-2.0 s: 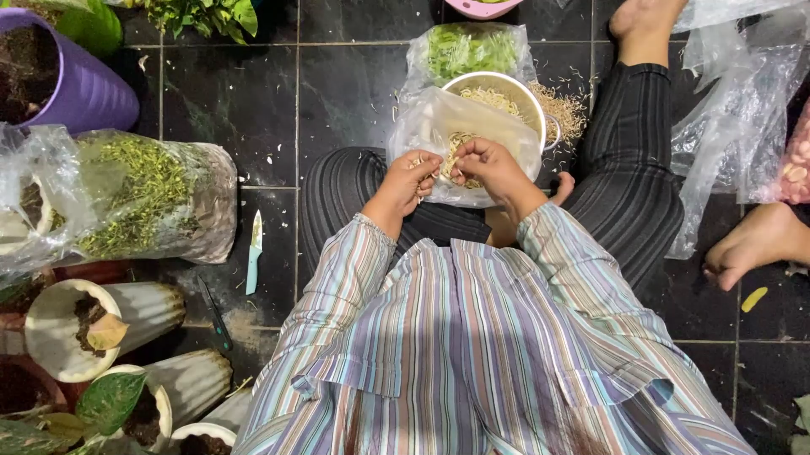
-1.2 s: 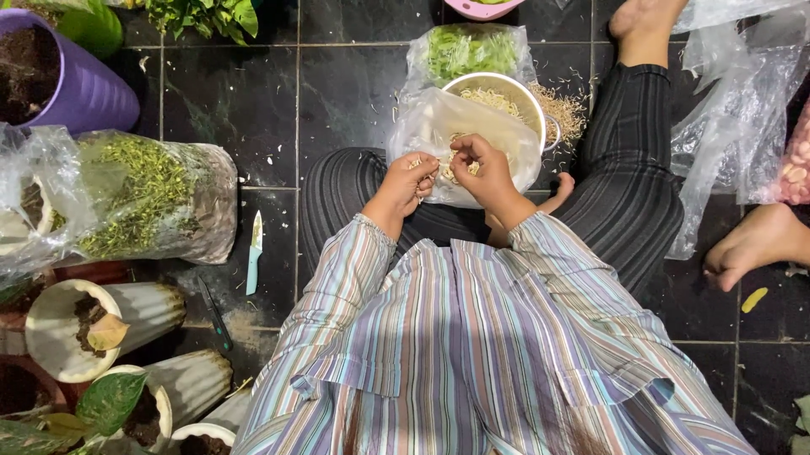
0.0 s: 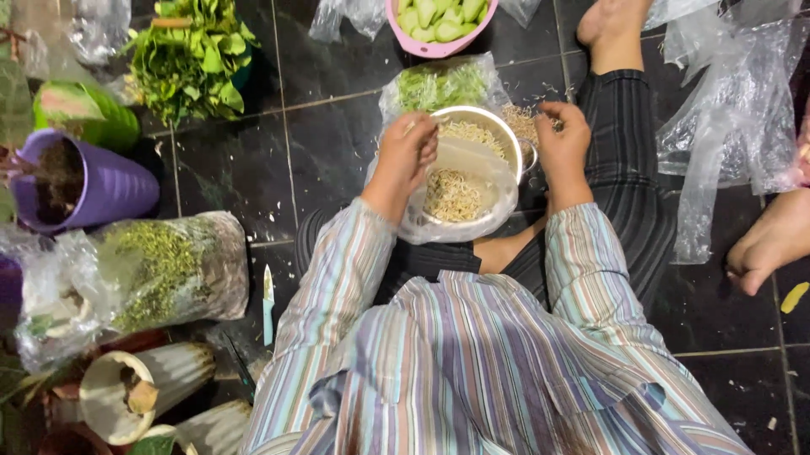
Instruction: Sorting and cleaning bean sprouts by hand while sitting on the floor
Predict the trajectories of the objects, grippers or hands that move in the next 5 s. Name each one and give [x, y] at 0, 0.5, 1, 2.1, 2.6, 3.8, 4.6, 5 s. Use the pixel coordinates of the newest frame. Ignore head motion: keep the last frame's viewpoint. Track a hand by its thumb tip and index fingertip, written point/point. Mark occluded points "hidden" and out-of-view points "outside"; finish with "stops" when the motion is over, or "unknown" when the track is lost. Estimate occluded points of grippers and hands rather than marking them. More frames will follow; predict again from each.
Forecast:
clear plastic bag of bean sprouts: [456, 190] [456, 190] [467, 184] [454, 164] [396, 241] [385, 188] [411, 207] [411, 202]
white-rimmed colander with loop handles: [472, 149] [472, 149] [479, 153] [484, 134] [407, 217] [410, 187] stops
left hand: [433, 120]/[431, 125] [494, 112]/[487, 117] [430, 118]/[437, 86] [298, 310]/[284, 296] [326, 282]/[313, 266] [383, 209]/[359, 192] [393, 188]/[393, 184] [393, 198]/[379, 168]
right hand: [538, 119]/[540, 108] [543, 124]/[547, 113] [523, 161]/[534, 141] [530, 139]/[550, 126] [442, 202]/[455, 191] [453, 168]/[457, 154] [443, 207]/[453, 200] [434, 213]/[429, 199]

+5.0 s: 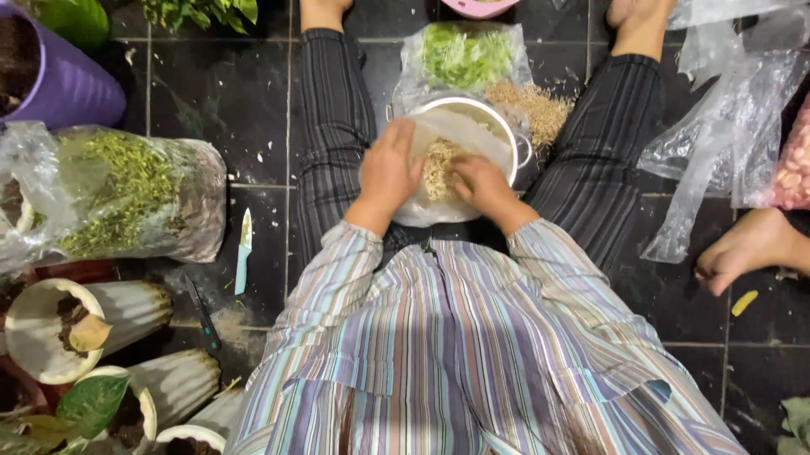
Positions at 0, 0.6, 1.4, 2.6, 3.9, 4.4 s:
left hand: [420, 160]/[412, 124] [408, 165]/[412, 140] [432, 197]/[430, 181] [447, 183]/[445, 180] [442, 183]/[444, 172] [444, 188]/[446, 186]
right hand: [454, 184]/[450, 169] [466, 186]/[469, 139] [474, 170]/[472, 165] [454, 174]/[456, 159] [462, 169]/[463, 169] [452, 174]/[453, 175]

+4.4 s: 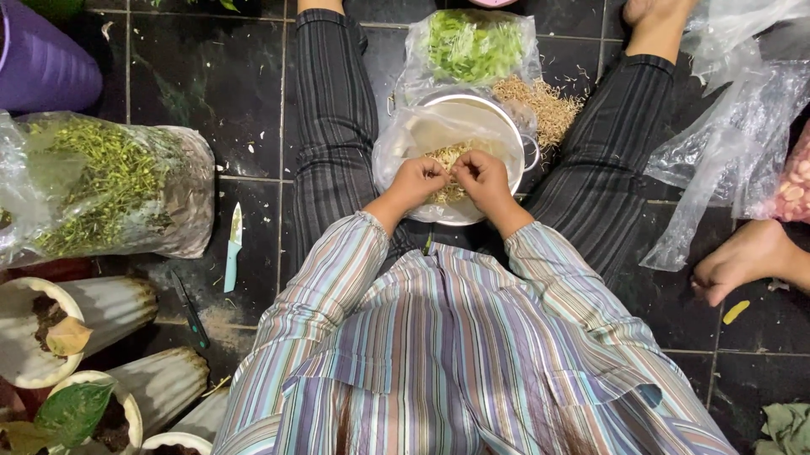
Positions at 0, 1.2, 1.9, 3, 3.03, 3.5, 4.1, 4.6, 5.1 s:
left hand: [444, 182]/[446, 180] [455, 185]/[453, 171] [449, 174]/[448, 174] [446, 174]/[448, 165] [446, 175]/[448, 164] [441, 163]/[443, 160] [441, 171]/[439, 165] [405, 162]/[403, 162] [382, 132]/[369, 138]
right hand: [453, 169]/[454, 170] [459, 166]/[461, 167] [463, 159]/[464, 156] [464, 166]/[463, 164] [463, 166]/[462, 165] [450, 176]/[449, 170] [444, 179]/[444, 177] [534, 133]/[538, 132] [487, 144]/[494, 133]

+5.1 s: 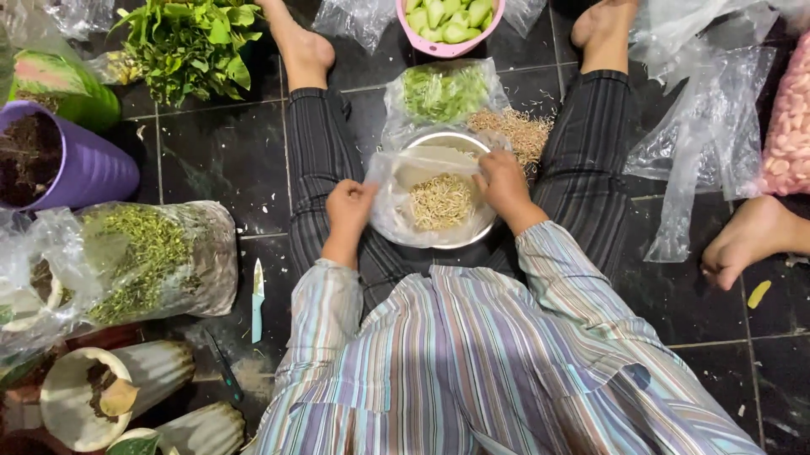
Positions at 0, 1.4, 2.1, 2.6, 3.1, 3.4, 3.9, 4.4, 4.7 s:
clear plastic bag of bean sprouts: [428, 197] [436, 215] stops
perforated steel bowl: hidden outside outside outside outside outside [614, 11] [595, 44] [571, 64]
clump of brown sprout trimmings: hidden outside outside outside outside outside [572, 55] [557, 91] [554, 105]
left hand: [373, 185]/[363, 192] [371, 195]/[373, 203] [365, 196]/[366, 204] [357, 189]/[358, 197] [348, 188]/[349, 190] [347, 187]/[348, 190] [350, 187]/[352, 194] [346, 181]/[348, 187] [345, 182]/[347, 188]
right hand: [473, 177]/[477, 166] [439, 210]/[427, 201] [430, 226]/[419, 198] [557, 46]/[570, 33] outside [645, 21]/outside [616, 94]/[646, 74] [617, 112]/[631, 91] [608, 115]/[632, 90]

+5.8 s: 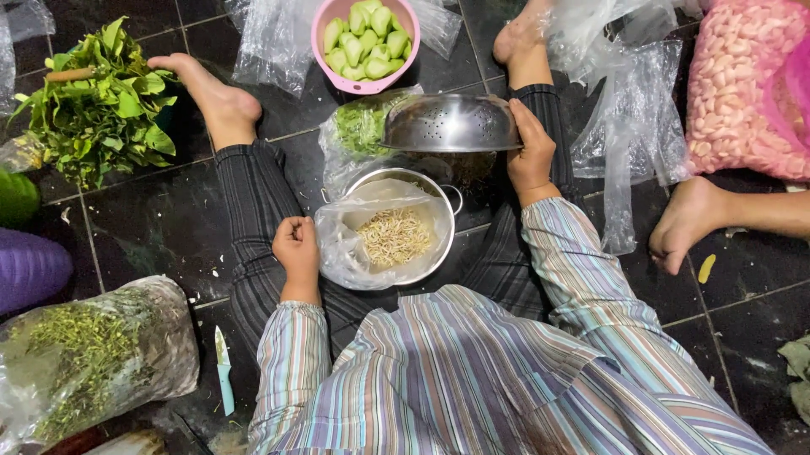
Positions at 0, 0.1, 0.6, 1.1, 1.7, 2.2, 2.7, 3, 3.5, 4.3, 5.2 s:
perforated steel bowl: [453, 124] [453, 128] [476, 112] [488, 122] [505, 116] [498, 113] [319, 102] [253, 165] [270, 162] [273, 165] [316, 154]
handful of bean sprouts: hidden hidden hidden hidden hidden hidden hidden hidden [374, 218] [382, 211] [340, 182]
left hand: [307, 220]/[309, 225] [306, 220]/[308, 225] [317, 156]/[334, 167] [336, 100]/[383, 87] [312, 84]/[325, 93] [386, 94]/[412, 101] [285, 154]/[281, 162] [244, 214]/[246, 219] [245, 214]/[251, 220] [252, 220]/[261, 225] [302, 219]/[314, 219]
right hand: [513, 121]/[510, 98] [515, 123]/[511, 101] [545, 115]/[552, 91] [567, 119]/[569, 102] [579, 117]/[582, 96] [574, 123]/[585, 99] [426, 170]/[417, 167] [396, 250]/[375, 216] [398, 240]/[377, 215] [395, 217]/[382, 201] [367, 120]/[347, 87]

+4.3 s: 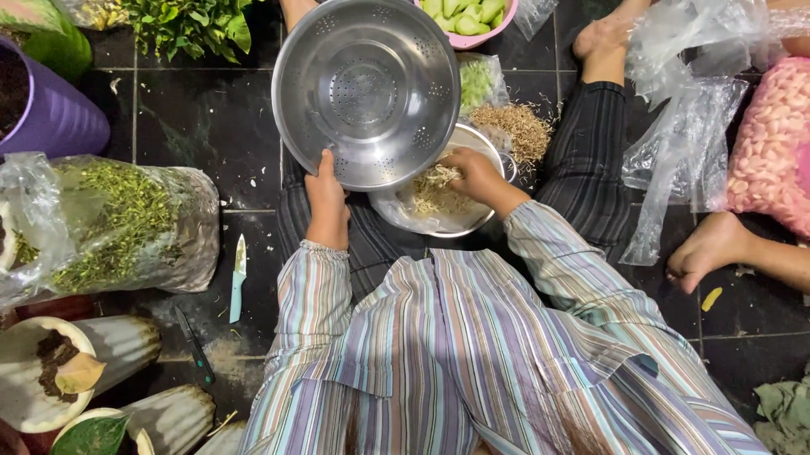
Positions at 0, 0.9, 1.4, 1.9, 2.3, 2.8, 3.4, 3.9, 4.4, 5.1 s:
clear plastic bag of bean sprouts: [427, 196] [427, 196] [427, 196] [427, 196] [427, 196] [442, 197] [445, 190] stops
perforated steel bowl: [366, 94] [409, 96] [504, 31] outside hidden hidden hidden hidden hidden hidden
handful of bean sprouts: [438, 176] [413, 133] [485, 82] outside hidden hidden hidden hidden hidden hidden
left hand: [326, 141]/[324, 152] [369, 157]/[372, 162] [402, 125]/[407, 130] [324, 146]/[340, 151] [357, 164]/[354, 170] [402, 194]/[395, 192] [391, 180]/[378, 181] [417, 218]/[411, 217] [405, 189]/[416, 189] [436, 204]/[432, 189]
right hand: [449, 184]/[441, 166] [480, 74]/[478, 35] [538, 93]/[550, 82] outside outside [485, 183]/[488, 169] [492, 175]/[505, 147] [472, 193]/[473, 171] [415, 183]/[419, 178] [447, 184]/[449, 187]

